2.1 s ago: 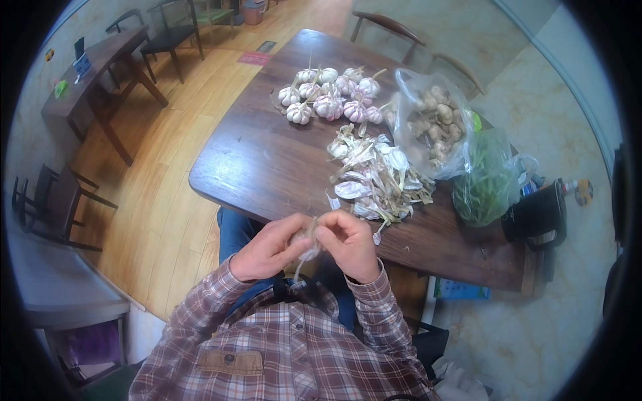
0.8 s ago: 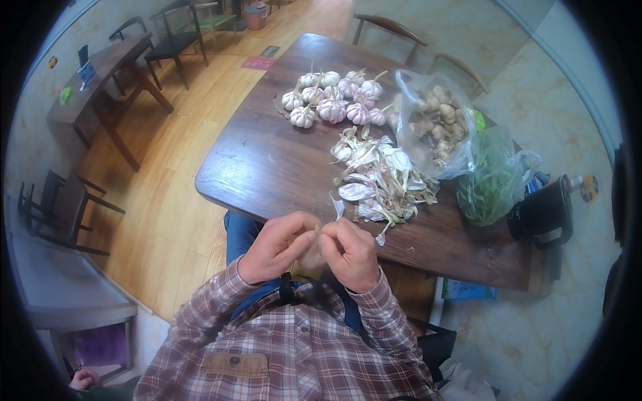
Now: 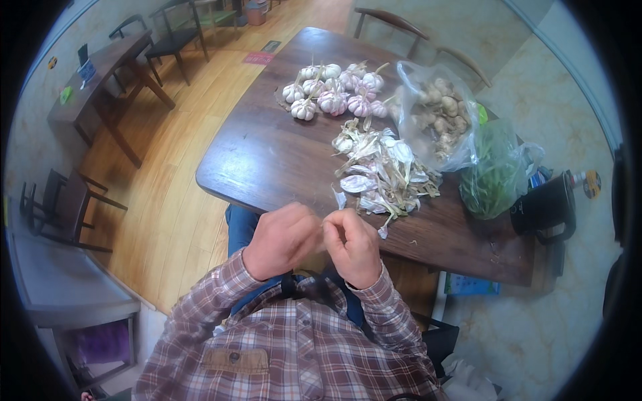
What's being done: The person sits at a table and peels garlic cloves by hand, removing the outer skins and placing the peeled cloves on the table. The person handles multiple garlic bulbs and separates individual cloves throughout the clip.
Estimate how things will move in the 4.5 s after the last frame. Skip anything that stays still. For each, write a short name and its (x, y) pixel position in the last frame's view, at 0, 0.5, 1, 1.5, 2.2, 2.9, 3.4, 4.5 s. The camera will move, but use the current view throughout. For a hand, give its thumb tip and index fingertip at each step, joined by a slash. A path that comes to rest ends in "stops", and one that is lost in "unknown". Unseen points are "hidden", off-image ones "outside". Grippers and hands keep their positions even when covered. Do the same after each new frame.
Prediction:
small purple-streaked garlic bulb: (315, 246) (308, 224) (312, 224) (301, 217) (312, 232) (314, 234) (314, 236) (313, 220)
left hand: (315, 231)/(315, 227) (291, 222)/(293, 218) (313, 235)/(312, 209) (309, 236)/(305, 196) (320, 246)/(320, 212) (322, 247)/(322, 214) (321, 251)/(329, 220) (324, 221)/(320, 213)
right hand: (327, 223)/(329, 222) (337, 218)/(335, 222) (323, 231)/(329, 237) (359, 209)/(365, 203) (327, 238)/(328, 231) (329, 237)/(328, 228) (355, 211)/(353, 209) (319, 235)/(327, 231)

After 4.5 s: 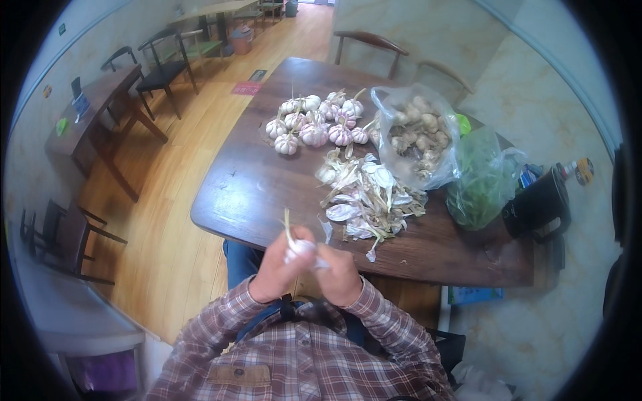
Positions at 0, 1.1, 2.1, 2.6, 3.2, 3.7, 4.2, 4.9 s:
small purple-streaked garlic bulb: (300, 252) (290, 159) stops
large white garlic bulb: hidden hidden (304, 239) (308, 241) (316, 227) (347, 192) (345, 225) (327, 227)
papery tan garlic husk: hidden hidden hidden hidden hidden (285, 225) (295, 213) (308, 197)
left hand: (311, 251)/(307, 244) (292, 188)/(298, 161) (304, 233)/(303, 218) (300, 231)/(305, 223) (279, 234)/(281, 236) (280, 222)/(282, 223) (337, 212)/(351, 197) (325, 228)/(323, 215)
right hand: (309, 264)/(316, 260) (440, 142)/(440, 137) (313, 225)/(310, 214) (311, 225)/(309, 221) (347, 196)/(341, 192) (381, 176)/(378, 169) (364, 196)/(357, 190) (342, 220)/(342, 215)

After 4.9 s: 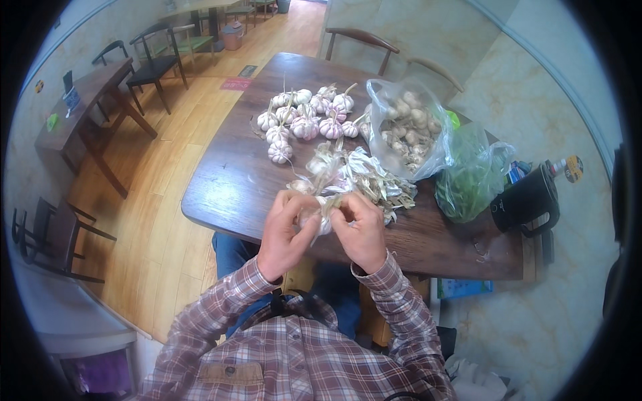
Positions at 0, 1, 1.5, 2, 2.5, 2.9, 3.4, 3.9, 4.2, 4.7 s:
large white garlic bulb: (319, 218) (315, 237) (326, 231) (301, 223) (307, 229) (313, 237) (306, 230) (292, 240) (291, 230) (216, 229)
left hand: (316, 219)/(315, 206) (315, 219)/(315, 212) (297, 237)/(288, 237) (273, 207)/(279, 209) (308, 229)/(304, 199) (310, 247)/(306, 203) (290, 230)/(302, 206) (305, 257)/(299, 218) (272, 235)/(309, 220) (194, 238)/(235, 209)
right hand: (334, 211)/(334, 206) (327, 217)/(331, 214) (365, 192)/(356, 199) (357, 197)/(355, 187) (316, 222)/(323, 212) (352, 192)/(349, 203) (301, 244)/(313, 192) (305, 247)/(310, 241) (325, 235)/(321, 238) (412, 199)/(407, 193)

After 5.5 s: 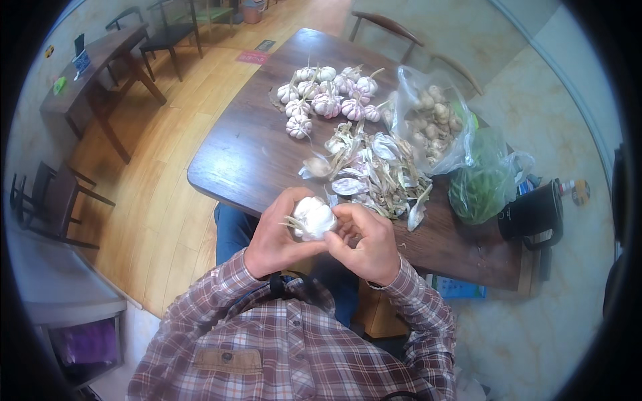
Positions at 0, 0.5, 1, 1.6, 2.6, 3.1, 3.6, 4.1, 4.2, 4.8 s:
large white garlic bulb: (313, 219) (314, 225) (313, 223) (316, 225) (313, 210) (298, 222) (309, 223) (313, 245) (315, 247) (317, 238)
left hand: (327, 244)/(310, 195) (332, 250)/(314, 205) (323, 243)/(316, 199) (325, 238)/(329, 212) (286, 218)/(283, 215) (268, 202)/(269, 196) (322, 244)/(313, 196) (321, 280)/(328, 215) (319, 282)/(329, 220) (332, 258)/(326, 216)
right hand: (327, 236)/(332, 213) (335, 232)/(334, 219) (328, 239)/(327, 227) (333, 231)/(334, 226) (374, 202)/(369, 205) (312, 241)/(322, 197) (325, 231)/(331, 227) (327, 230)/(321, 213) (326, 241)/(320, 225) (330, 238)/(327, 224)

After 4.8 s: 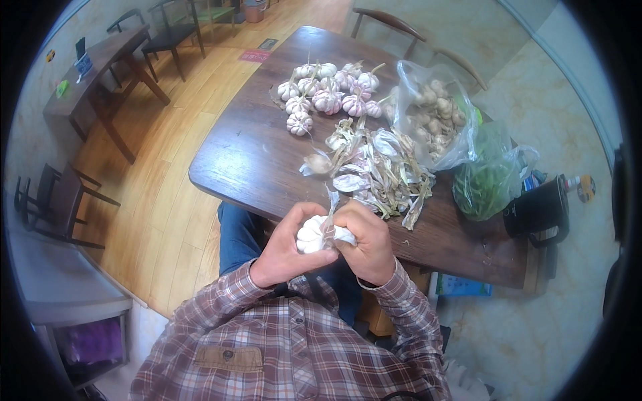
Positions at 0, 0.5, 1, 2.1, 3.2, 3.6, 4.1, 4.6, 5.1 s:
large white garlic bulb: (316, 236) (313, 232) (272, 122) (280, 116) stops
purple-streaked garlic bulb: hidden hidden hidden (419, 135) (327, 217) (335, 216) (345, 214) (333, 223) (328, 227)
left hand: (332, 256)/(327, 213) (318, 252)/(319, 206) (271, 128)/(272, 108) (292, 182)/(298, 163) (323, 207)/(326, 197) (318, 215)/(322, 205) (315, 203)/(314, 205) (322, 216)/(327, 215) (319, 218)/(320, 218)
right hand: (330, 236)/(327, 221) (400, 183)/(399, 187) (434, 185)/(437, 190) (438, 138)/(438, 135) (330, 199)/(326, 197) (325, 202)/(318, 205) (376, 188)/(366, 189) (333, 220)/(341, 209) (337, 218)/(336, 214)

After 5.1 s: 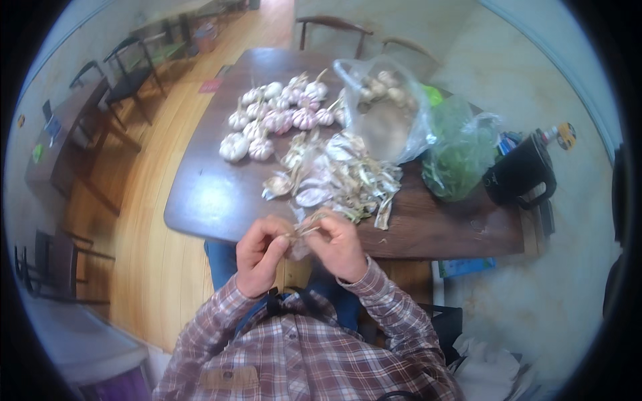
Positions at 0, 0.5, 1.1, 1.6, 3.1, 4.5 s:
purple-streaked garlic bulb: (298, 245) (297, 248) (294, 245) (297, 242) (272, 220) (292, 261)
left hand: (284, 239)/(285, 238) (284, 235)/(283, 234) (289, 231)/(286, 230) (286, 230)/(286, 230) (280, 232)/(273, 194) (296, 265)/(303, 241)
right hand: (307, 234)/(305, 230) (300, 235)/(303, 231) (303, 233)/(307, 232) (300, 228)/(301, 220) (325, 204)/(331, 190) (304, 248)/(310, 261)

